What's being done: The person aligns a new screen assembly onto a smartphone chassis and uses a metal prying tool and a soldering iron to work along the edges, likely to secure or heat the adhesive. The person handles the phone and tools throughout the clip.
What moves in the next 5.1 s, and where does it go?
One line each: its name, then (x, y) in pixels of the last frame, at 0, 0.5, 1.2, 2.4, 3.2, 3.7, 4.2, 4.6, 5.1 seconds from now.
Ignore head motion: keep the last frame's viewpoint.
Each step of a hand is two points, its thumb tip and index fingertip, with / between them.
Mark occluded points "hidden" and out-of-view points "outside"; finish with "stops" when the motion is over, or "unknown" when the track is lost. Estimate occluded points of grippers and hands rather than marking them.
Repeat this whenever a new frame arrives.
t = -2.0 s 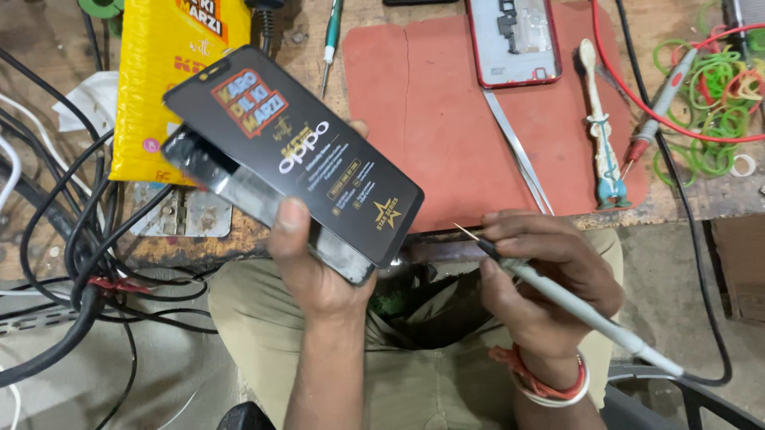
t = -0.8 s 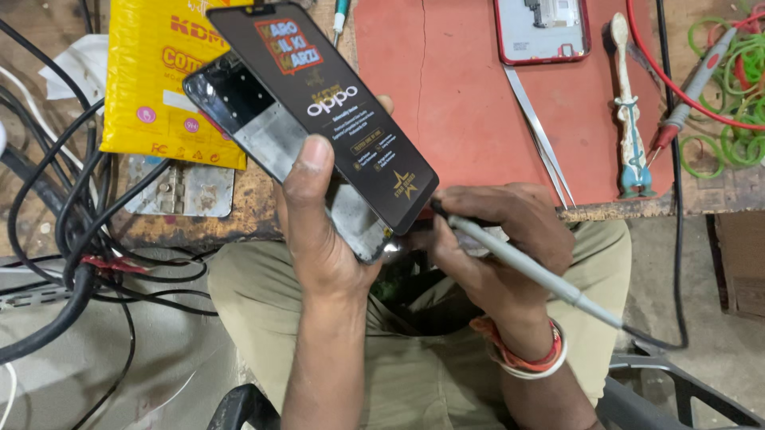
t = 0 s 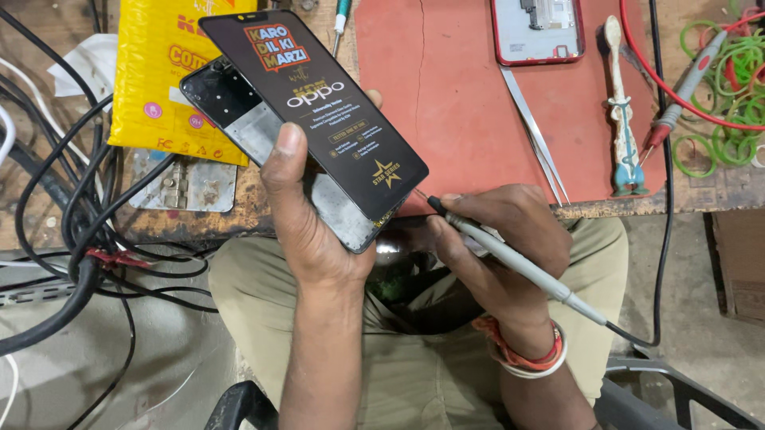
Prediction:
smartphone with loose Oppo replacement screen: (308, 122) (313, 121) (316, 118) (337, 132) stops
gray test probe with black tip and cable: (514, 259) (503, 267) (493, 260) (461, 301) (446, 292) (444, 292) (452, 293) (465, 297) (461, 287)
left hand: (288, 134)/(323, 97) (289, 132)/(331, 96) (302, 133)/(338, 100) (293, 163)/(375, 118) (290, 166)/(374, 126) (290, 170)/(374, 127) (295, 174)/(376, 131) (298, 173)/(374, 130) (292, 173)/(368, 127)
right hand: (438, 217)/(455, 195) (460, 242)/(471, 210) (453, 230)/(465, 211) (421, 298)/(424, 274) (401, 277)/(400, 252) (395, 276)/(398, 254) (395, 275)/(399, 261) (418, 286)/(415, 273) (409, 272)/(414, 257)

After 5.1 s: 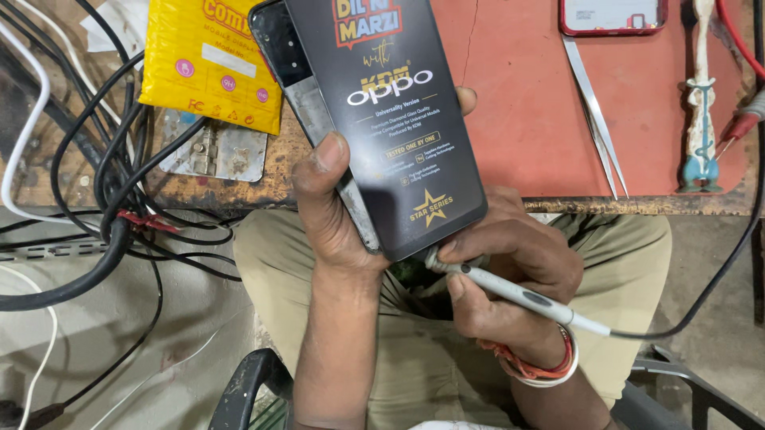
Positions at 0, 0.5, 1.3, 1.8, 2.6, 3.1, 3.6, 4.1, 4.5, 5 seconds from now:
gray test probe with black tip and cable: (506, 289) (504, 269) (501, 276) (524, 279) (500, 272) (522, 279) (503, 266) (499, 268) (498, 274) (521, 275)
right hand: (447, 267)/(453, 251) (428, 251)/(441, 228) (430, 257)/(433, 246) (446, 267)/(451, 250) (427, 251)/(437, 230) (444, 261)/(450, 247) (432, 247)/(439, 227) (429, 250)/(437, 227) (428, 253)/(433, 233) (445, 261)/(449, 248)

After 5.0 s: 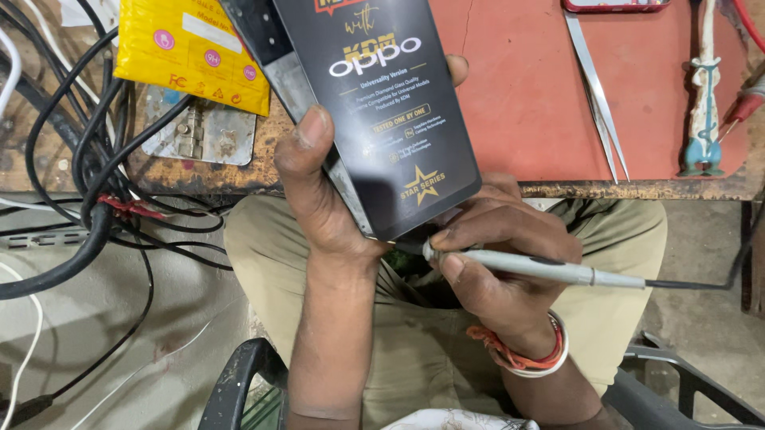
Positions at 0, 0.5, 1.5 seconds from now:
gray test probe with black tip and cable: (521, 265) (507, 258) (502, 261)
right hand: (443, 251)/(447, 238) (432, 242)/(437, 225) (427, 243)/(432, 225)

